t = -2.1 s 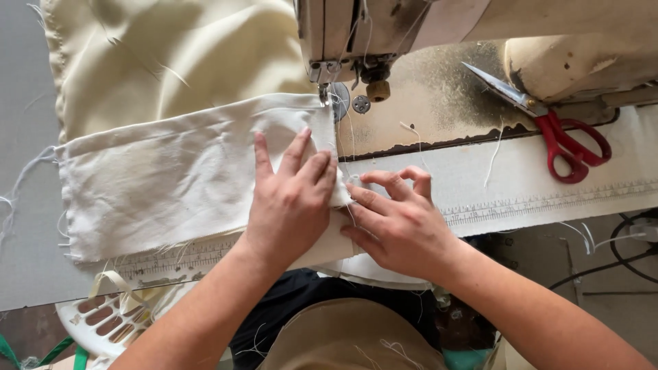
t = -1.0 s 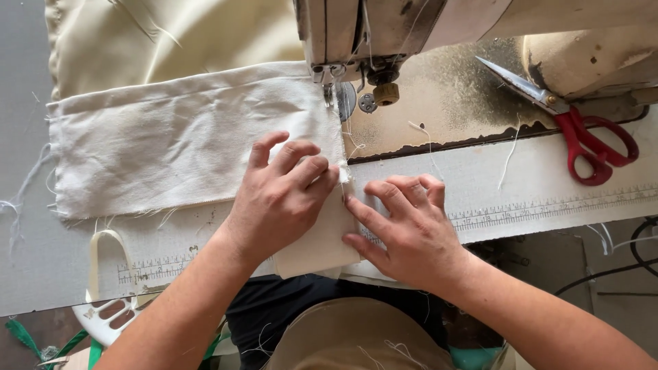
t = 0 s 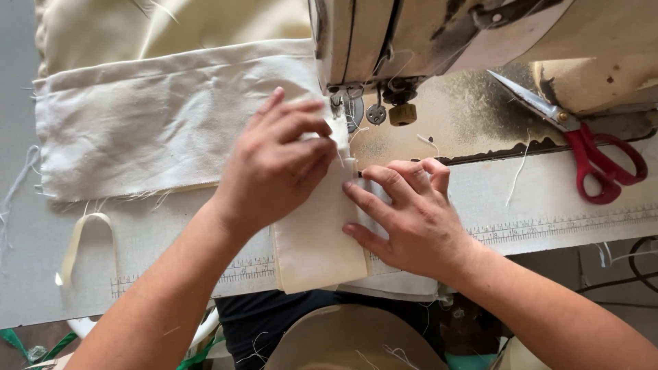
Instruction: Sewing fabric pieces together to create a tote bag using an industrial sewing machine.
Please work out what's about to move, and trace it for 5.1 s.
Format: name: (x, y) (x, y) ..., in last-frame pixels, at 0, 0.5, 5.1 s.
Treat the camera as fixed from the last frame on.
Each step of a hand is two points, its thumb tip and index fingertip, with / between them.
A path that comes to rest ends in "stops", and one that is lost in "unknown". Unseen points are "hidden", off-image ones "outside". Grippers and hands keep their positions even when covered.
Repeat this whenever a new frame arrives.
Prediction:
cream and white tote bag panel with green handles: (175, 77) (174, 73) (229, 23)
cream fabric strip: (319, 236) (321, 244) (278, 238)
left hand: (335, 150)/(331, 154) (333, 162)/(339, 165) (328, 157)/(332, 94)
right hand: (343, 224)/(348, 188) (343, 223)/(350, 189) (573, 178)/(579, 152)

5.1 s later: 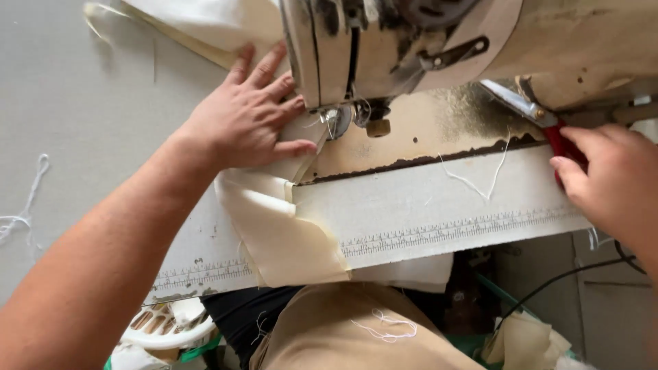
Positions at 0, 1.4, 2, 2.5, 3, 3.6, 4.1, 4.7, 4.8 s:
cream and white tote bag panel with green handles: (221, 26) hidden hidden (254, 26) (205, 20) (133, 59) (172, 107) (167, 61) (165, 61)
cream fabric strip: (278, 226) hidden hidden (296, 191) (301, 199) (307, 209) (305, 222) stops
red-handled scissors: (548, 123) (428, 152) (433, 150) (522, 127) (528, 133) stops
right hand: (557, 160)/(563, 135) (427, 199)/(485, 178) (432, 195)/(490, 179) (512, 183)/(525, 154) (320, 297)/(327, 269) (324, 279)/(321, 248) (320, 278)/(316, 247) (331, 131)/(330, 116) (341, 127)/(338, 119)

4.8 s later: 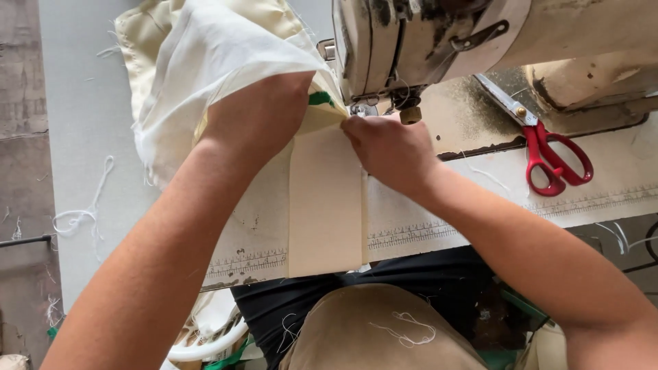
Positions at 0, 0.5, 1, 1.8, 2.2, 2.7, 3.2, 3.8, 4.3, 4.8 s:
cream and white tote bag panel with green handles: (211, 67) (216, 69) (229, 82) (212, 66) (214, 100) (200, 92) (223, 133) (232, 138) (225, 146) (222, 149)
cream fabric strip: (326, 200) (326, 200) (333, 203) (344, 219) (334, 222) (335, 206) (332, 218) (333, 228) (347, 205) (350, 201)
left hand: (292, 87)/(289, 78) (279, 127)/(278, 120) (252, 138)/(261, 148) (311, 100)/(310, 103) (313, 95)/(316, 95) (289, 96)/(292, 87) (333, 165)/(340, 142) (341, 158)/(344, 151) (342, 121)/(325, 150) (328, 123)/(331, 135)
right hand: (359, 123)/(356, 118) (382, 161)/(388, 158) (339, 222)/(337, 182) (320, 153)/(317, 150) (320, 157)/(321, 167) (321, 218)/(318, 173) (333, 231)/(334, 181) (336, 234)/(343, 187) (347, 127)/(371, 109) (400, 107)/(414, 117)

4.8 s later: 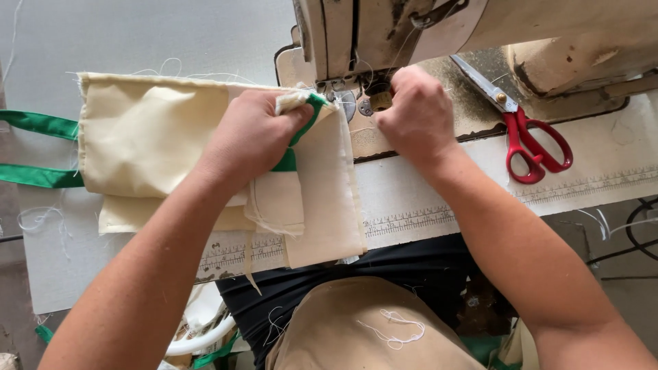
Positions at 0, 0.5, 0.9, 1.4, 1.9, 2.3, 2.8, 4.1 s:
cream and white tote bag panel with green handles: (190, 144) (200, 144) (199, 150) (201, 150) (204, 146) (205, 146) (206, 151) (219, 253)
cream fabric strip: (327, 195) (332, 213) (334, 224) (334, 224) (334, 217) (338, 216) (338, 219) hidden
left hand: (302, 116)/(306, 127) (325, 165)/(325, 154) (323, 163)/(323, 160) (327, 155)/(329, 139) (333, 157)/(343, 133) (330, 154)/(342, 130) (330, 158)/(342, 134) (326, 362)/(334, 344)
right hand: (380, 98)/(394, 108) (359, 187)/(359, 176) (346, 199)/(347, 172) (346, 201)/(348, 179) (598, 94)/(633, 80) (562, 116)/(620, 85) (585, 111)/(631, 87) (369, 225)/(382, 197)

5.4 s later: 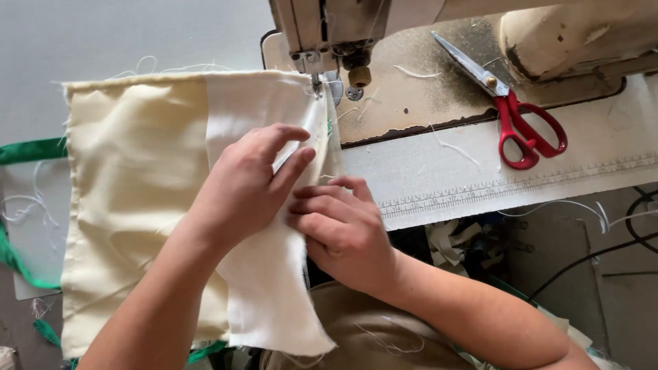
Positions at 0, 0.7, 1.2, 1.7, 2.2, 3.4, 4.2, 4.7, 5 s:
cream and white tote bag panel with green handles: (190, 211) (180, 198) (183, 187) (190, 179) (188, 175) (189, 178) (210, 222) (214, 207) (207, 205)
cream fabric strip: (327, 159) (320, 159) (328, 177) (334, 178) (332, 177) (344, 195) hidden hidden hidden
left hand: (310, 154)/(307, 137) (288, 123)/(286, 128) (310, 139)/(306, 140) (321, 149)/(316, 135) (316, 145)/(314, 140) (313, 148)/(327, 116) (333, 329)/(340, 304) (343, 320)/(335, 256) (336, 141)/(309, 143)
right hand: (295, 215)/(283, 225) (314, 192)/(311, 176) (318, 192)/(317, 196) (330, 187)/(325, 197) (340, 186)/(323, 196) (328, 133)/(330, 92) (362, 260)/(360, 255) (341, 206)/(330, 203) (329, 208)/(324, 201)

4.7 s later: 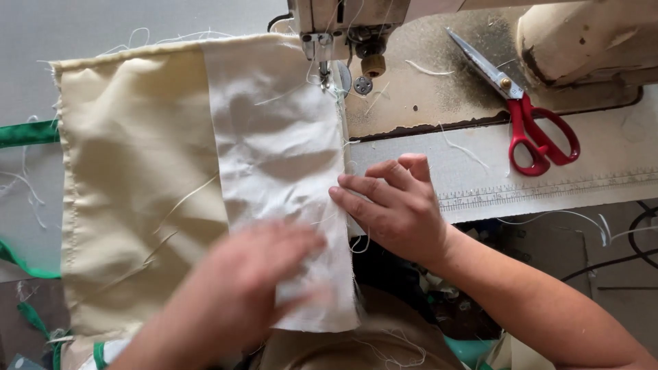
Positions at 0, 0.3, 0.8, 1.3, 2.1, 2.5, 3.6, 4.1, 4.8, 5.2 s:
cream and white tote bag panel with green handles: (206, 190) (199, 188) (197, 181) (189, 167) (192, 169) (187, 152) (182, 110) (197, 171) (181, 151) (179, 187)
cream fabric strip: hidden hidden hidden hidden hidden hidden (306, 194) (305, 195) (304, 196) (341, 213)
left hand: (336, 317)/(332, 250) (340, 130)/(311, 131) (333, 146)/(297, 138) (315, 96)/(307, 109) (329, 145)/(330, 122) (327, 126)/(326, 102) (175, 83)/(157, 89) (295, 281)/(311, 263) (184, 211)/(184, 208) (258, 297)/(287, 261)
right hand: (341, 198)/(330, 194) (328, 199)/(323, 191) (327, 176)/(329, 179) (329, 183)/(314, 182) (341, 184)/(345, 197) (338, 170)/(341, 185) (324, 260)/(318, 245) (327, 283)/(318, 257) (329, 266)/(318, 261) (355, 197)/(363, 164)

